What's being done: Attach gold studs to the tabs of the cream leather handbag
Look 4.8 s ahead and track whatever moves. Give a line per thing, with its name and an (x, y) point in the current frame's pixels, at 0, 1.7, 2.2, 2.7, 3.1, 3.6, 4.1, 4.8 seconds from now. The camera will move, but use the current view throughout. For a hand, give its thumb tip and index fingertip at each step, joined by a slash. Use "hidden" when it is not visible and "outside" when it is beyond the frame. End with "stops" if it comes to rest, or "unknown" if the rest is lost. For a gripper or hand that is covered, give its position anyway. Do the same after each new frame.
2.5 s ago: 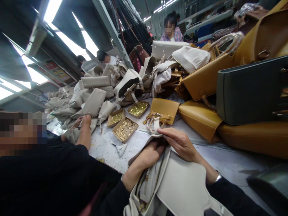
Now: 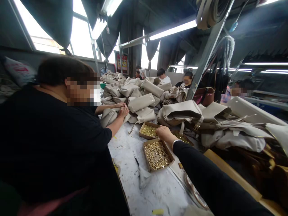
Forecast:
small gold stud: hidden hidden (166, 116) outside outside outside outside outside
right hand: (156, 136)/(156, 133) (150, 134)/(151, 131) (165, 117)/(164, 116) outside outside outside outside outside

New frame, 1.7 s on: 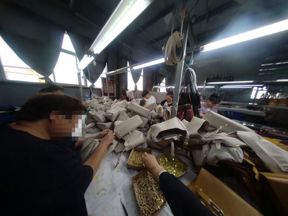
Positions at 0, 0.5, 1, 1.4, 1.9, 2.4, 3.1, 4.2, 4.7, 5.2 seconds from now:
small gold stud: hidden (152, 142) outside outside outside outside outside outside hidden hidden
right hand: (141, 164)/(142, 160) (152, 144)/(151, 142) outside unknown

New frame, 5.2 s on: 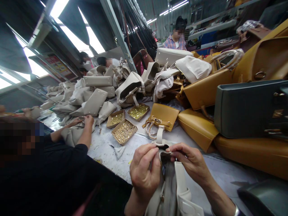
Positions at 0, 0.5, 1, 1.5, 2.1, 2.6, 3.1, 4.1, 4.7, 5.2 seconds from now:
cream leather handbag: (170, 187) (160, 182) (160, 190) (163, 208) (158, 208) (154, 197) (153, 188) (155, 185) (157, 187) (157, 189)
left hand: (155, 155)/(159, 150) (157, 150)/(171, 145) (160, 148)/(166, 149) (155, 151)/(160, 151) (144, 145)/(149, 144) (142, 153)/(146, 151) (141, 152)/(141, 152) (144, 149)/(149, 145) (145, 144)/(145, 146) (147, 147)/(145, 151)
right hand: (171, 152)/(168, 153) (175, 149)/(174, 150) (174, 145)/(175, 146) (167, 159)/(165, 161) (151, 156)/(150, 155) (149, 159)/(150, 165) (149, 153)/(150, 157) (154, 148)/(152, 152) (153, 149)/(152, 152) (151, 153)/(150, 156)

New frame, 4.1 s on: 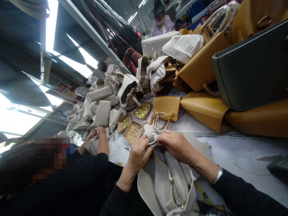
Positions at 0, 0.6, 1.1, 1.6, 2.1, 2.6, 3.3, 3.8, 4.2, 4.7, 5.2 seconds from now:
cream leather handbag: (169, 177) (171, 178) (172, 180) (172, 182) (170, 183) (169, 185) (167, 184) (167, 183) (168, 183) (166, 185) (162, 184)
left hand: (151, 144)/(156, 140) (151, 140)/(152, 142) (154, 142)/(153, 146) (154, 144)/(154, 147) (154, 146)/(153, 151) (155, 147)/(153, 152) (154, 145)/(154, 150) (154, 144)/(155, 148) (155, 144)/(154, 149) (152, 148)/(152, 150) (146, 151)/(142, 142)
right hand: (160, 142)/(159, 146) (159, 143)/(159, 146) (159, 147)/(159, 150) (159, 150)/(159, 152) (159, 151)/(158, 152) (160, 150)/(158, 153) (160, 148)/(158, 151) (159, 147)/(159, 149) (160, 145)/(161, 145) (159, 145)/(157, 144) (146, 142)/(145, 139)

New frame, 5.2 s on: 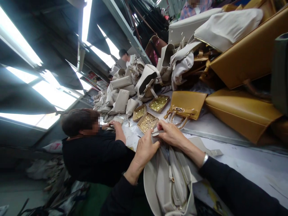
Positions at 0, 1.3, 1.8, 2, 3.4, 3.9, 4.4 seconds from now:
cream leather handbag: (170, 175) (174, 171) (175, 170) (176, 170) (177, 168) (176, 167) (179, 167)
left hand: (158, 141)/(155, 133) (159, 133)/(163, 131) (162, 132)/(166, 131) (161, 132)/(166, 132) (162, 132)/(165, 130) (164, 132)/(165, 131) (168, 131)/(170, 128)
right hand: (160, 134)/(159, 130) (164, 132)/(165, 128) (167, 132)/(169, 127) (167, 132)/(168, 128) (163, 131)/(167, 129) (165, 131)/(168, 130) (171, 130)/(173, 130)

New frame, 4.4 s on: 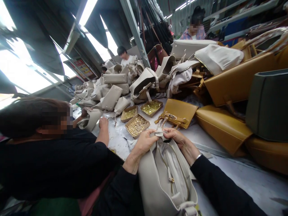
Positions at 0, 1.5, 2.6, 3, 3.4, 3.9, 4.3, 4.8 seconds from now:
cream leather handbag: (166, 175) (164, 174) (153, 164) (151, 164) (151, 164) (151, 164) (151, 165) (154, 168)
left hand: (160, 136)/(162, 133) (156, 148)/(157, 146) (153, 153)/(154, 150) stops
right hand: (163, 136)/(164, 136) (158, 143)/(160, 149) (142, 125)/(143, 125) (144, 130)/(144, 129) (142, 129)/(142, 130) (142, 131)/(140, 133) (136, 131)/(138, 130) (136, 133)/(136, 131)

